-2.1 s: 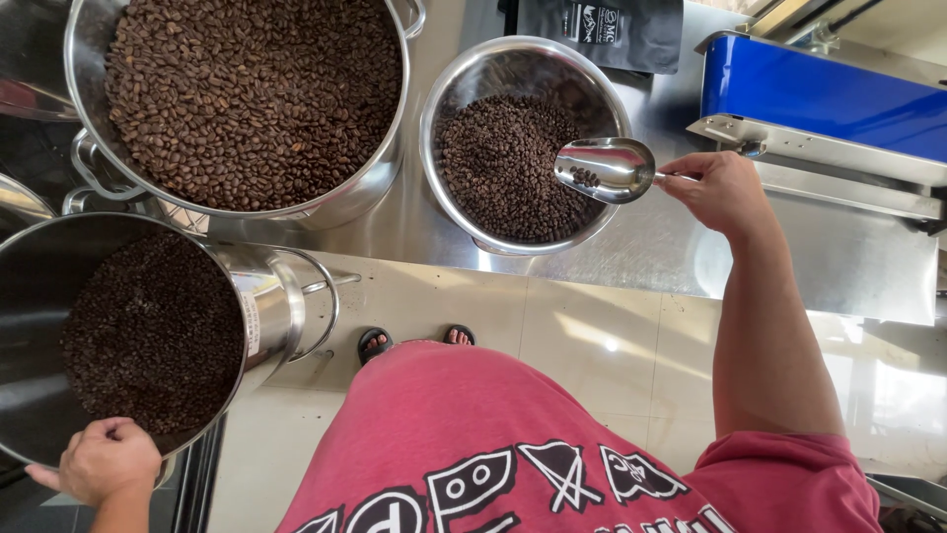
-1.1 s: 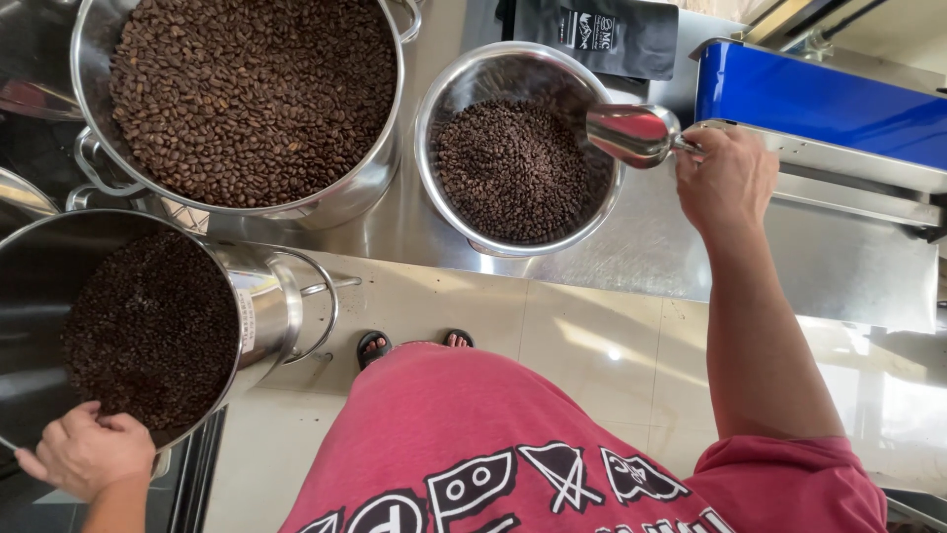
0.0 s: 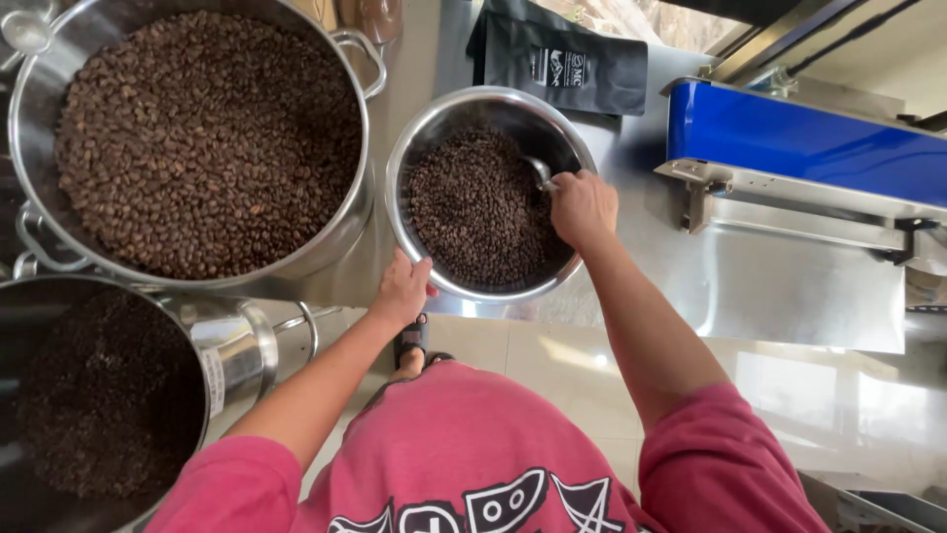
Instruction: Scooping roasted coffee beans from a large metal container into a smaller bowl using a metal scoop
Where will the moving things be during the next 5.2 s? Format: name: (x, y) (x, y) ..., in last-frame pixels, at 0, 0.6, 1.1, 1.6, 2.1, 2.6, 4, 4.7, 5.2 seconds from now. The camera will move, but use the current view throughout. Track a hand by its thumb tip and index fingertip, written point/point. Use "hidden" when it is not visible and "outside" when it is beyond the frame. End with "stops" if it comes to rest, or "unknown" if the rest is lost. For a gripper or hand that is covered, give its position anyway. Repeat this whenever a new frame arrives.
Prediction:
metal scoop: (539, 173) (527, 187) (515, 158) (543, 169) (551, 143) (552, 194) (523, 215) (541, 206) (548, 177)
left hand: (431, 257)/(424, 266) (425, 233)/(411, 226) (428, 236)/(397, 216) (452, 259)/(412, 244) (444, 251)/(408, 221) (454, 266)/(423, 251) (420, 223)/(390, 193) (450, 256)/(419, 239) (430, 236)/(397, 212)
right hand: (560, 191)/(560, 188) (556, 212)/(556, 205) (547, 177)/(543, 172) (574, 188)/(575, 181) (581, 161)/(581, 155) (581, 203)/(588, 204) (553, 220)/(557, 219) (579, 209)/(583, 209) (589, 198)/(593, 193)

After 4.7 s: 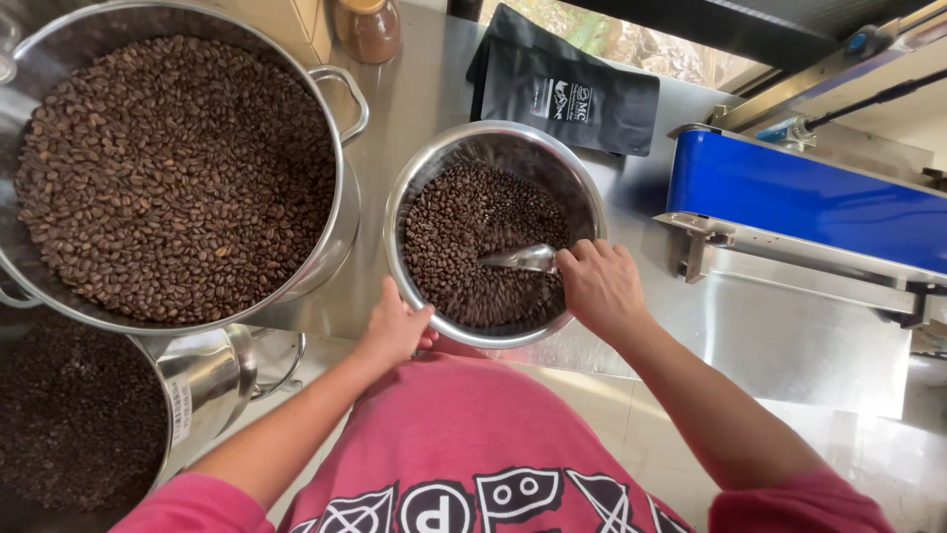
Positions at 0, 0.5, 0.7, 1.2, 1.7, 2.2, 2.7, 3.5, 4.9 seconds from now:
metal scoop: (525, 259) (535, 229) (517, 194) (530, 236) (556, 208) (527, 266) (529, 232) (517, 235) (512, 245)
left hand: (427, 305)/(398, 281) (405, 287)/(375, 255) (413, 296)/(379, 254) (426, 315)/(398, 290) (413, 302)/(376, 264) (415, 302)/(377, 271) (395, 287)/(369, 249) (415, 315)/(382, 288) (397, 293)/(373, 260)
right hand: (564, 266)/(568, 266) (575, 256)/(579, 251) (553, 223)/(553, 218) (564, 256)/(567, 255) (584, 232)/(586, 228) (557, 268)/(561, 267) (570, 256)/(571, 248) (545, 261)/(548, 255) (557, 257)/(555, 249)

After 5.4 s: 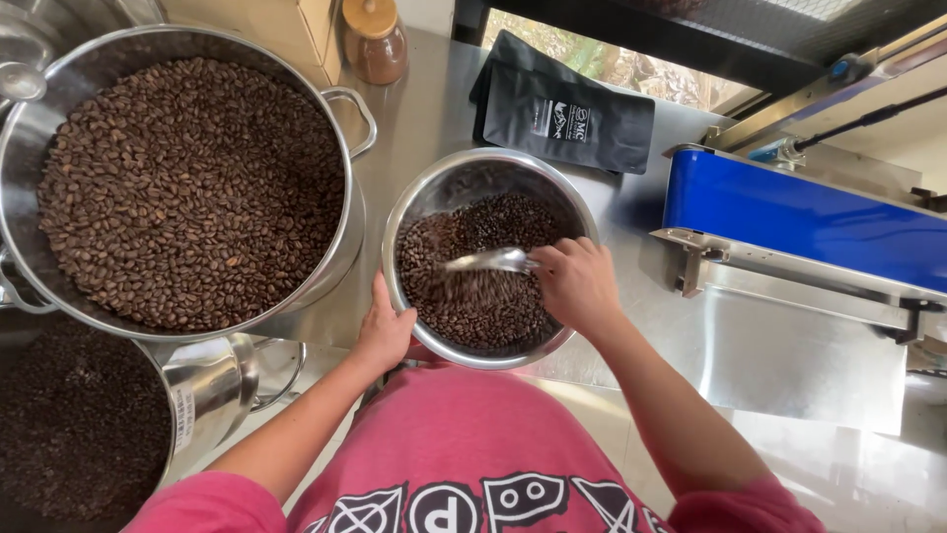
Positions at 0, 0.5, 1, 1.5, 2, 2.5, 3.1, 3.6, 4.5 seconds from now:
metal scoop: (496, 262) (491, 260) (489, 236) (502, 241) (511, 221) (540, 245) (514, 218) (534, 241) (518, 276)
left hand: (412, 311)/(381, 269) (400, 287)/(378, 245) (413, 308)/(380, 266) (415, 314)/(379, 271) (405, 296)/(380, 255) (419, 322)/(383, 283) (406, 295)/(380, 262) (413, 304)/(384, 278) (400, 295)/(375, 264)
right hand: (534, 271)/(534, 262) (526, 272)/(522, 265) (524, 253)/(519, 246) (534, 263)/(531, 258) (540, 243)/(537, 238) (566, 264)/(566, 258) (543, 241)/(542, 236) (564, 263)/(562, 259) (557, 288)/(556, 285)

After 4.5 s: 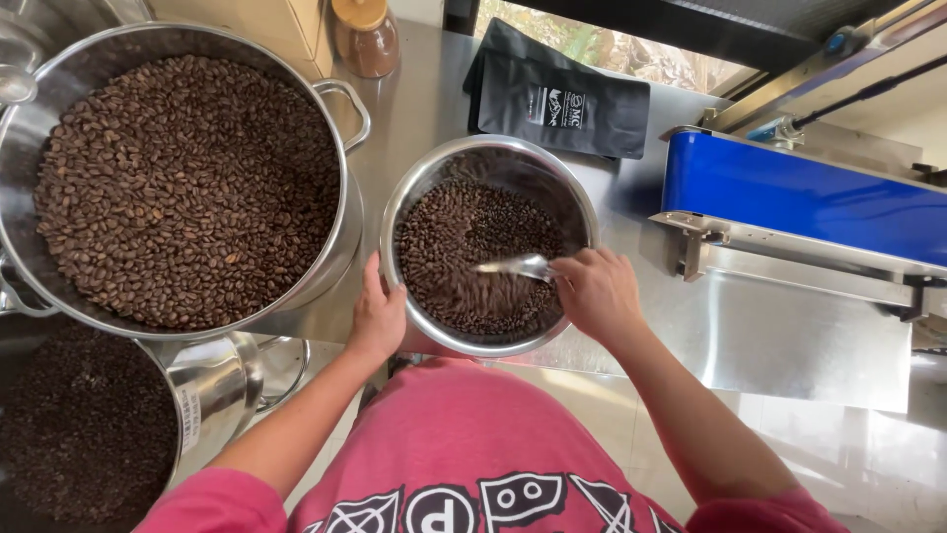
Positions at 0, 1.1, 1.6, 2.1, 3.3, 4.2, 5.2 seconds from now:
metal scoop: (519, 266) (522, 262) (520, 256) (502, 248) (517, 262) (488, 220) (506, 217)
left hand: (402, 290)/(376, 260) (395, 290)/(369, 261) (406, 305)/(376, 272) (388, 264)/(368, 230) (399, 297)/(369, 255) (392, 280)/(366, 237) (408, 321)/(376, 281)
right hand: (558, 277)/(558, 274) (557, 269)/(556, 263) (554, 275)/(553, 265) (540, 260)/(540, 254) (553, 271)/(553, 262) (521, 239)/(518, 230) (536, 242)/(534, 238)

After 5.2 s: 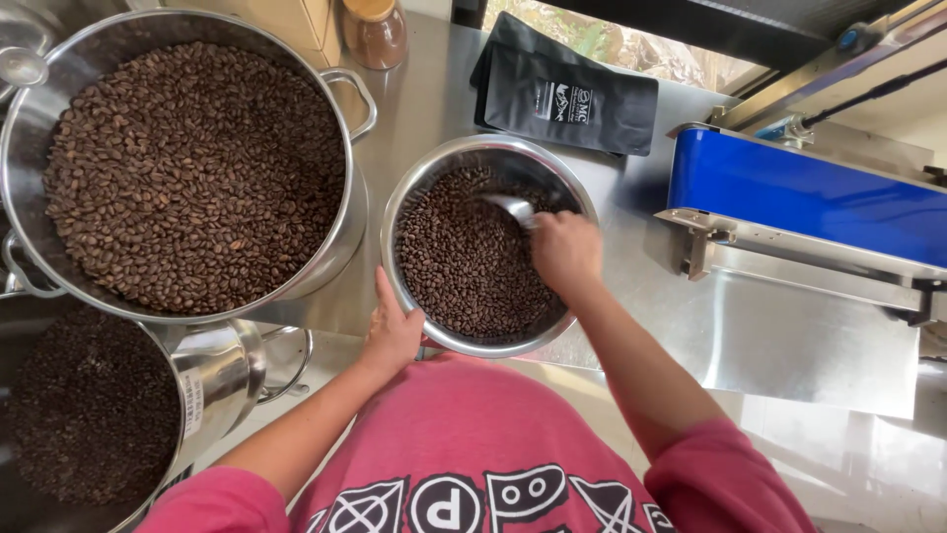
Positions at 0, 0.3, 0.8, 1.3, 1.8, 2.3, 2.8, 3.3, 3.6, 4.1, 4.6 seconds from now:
metal scoop: (512, 209) (524, 258) (514, 259) (496, 236) (492, 253) (493, 221) (500, 233) (501, 207) (525, 247) (522, 237) (508, 239)
left hand: (411, 310)/(379, 269) (398, 275)/(376, 240) (397, 274)/(372, 232) (397, 262)/(372, 229) (404, 290)/(376, 250) (396, 272)/(371, 229) (402, 303)/(374, 262) (402, 297)/(374, 253) (401, 293)/(373, 249) (384, 276)/(360, 234) (387, 272)/(363, 229)
right hand: (542, 235)/(540, 230) (557, 269)/(554, 262) (546, 273)/(541, 264) (534, 251)/(534, 244) (524, 268)/(521, 260) (528, 238)/(525, 232) (529, 255)/(529, 252) (531, 228)/(527, 220) (556, 255)/(555, 249) (561, 255)/(560, 246) (547, 243)/(548, 239)

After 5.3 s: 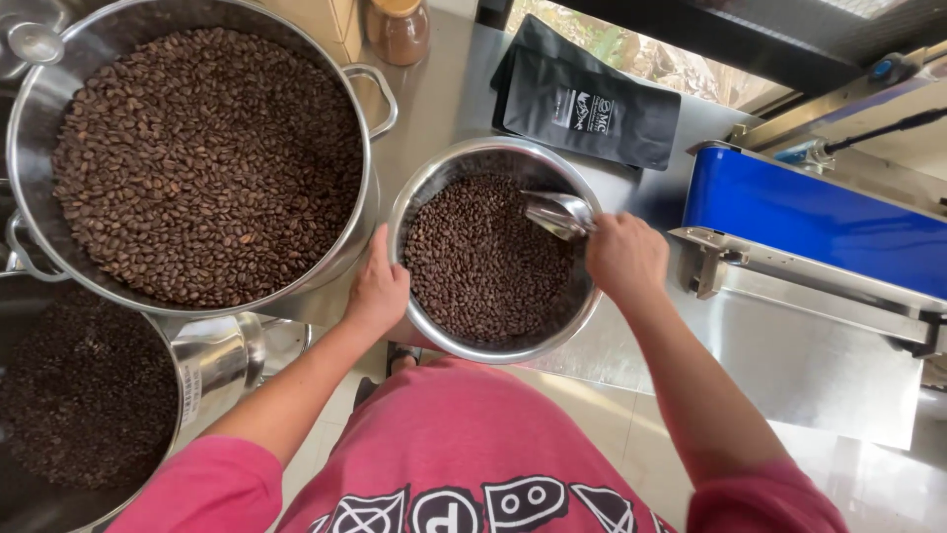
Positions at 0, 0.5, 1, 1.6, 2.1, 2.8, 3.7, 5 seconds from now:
metal scoop: (559, 215) (559, 250) (559, 212) (572, 233) (551, 206) (517, 243) (562, 217) (515, 237)
left hand: (398, 265)/(386, 224) (420, 308)/(386, 271) (417, 282)/(389, 238) (437, 316)/(411, 291) (413, 254)/(399, 222) (427, 288)/(396, 263) (430, 297)/(398, 266) (410, 265)/(387, 226)
right hand: (589, 239)/(593, 233) (587, 260)/(588, 257) (590, 238)/(591, 232) (600, 250)/(602, 247) (577, 227)/(575, 221) (545, 264)/(545, 254) (592, 241)/(593, 236) (546, 254)/(547, 245)

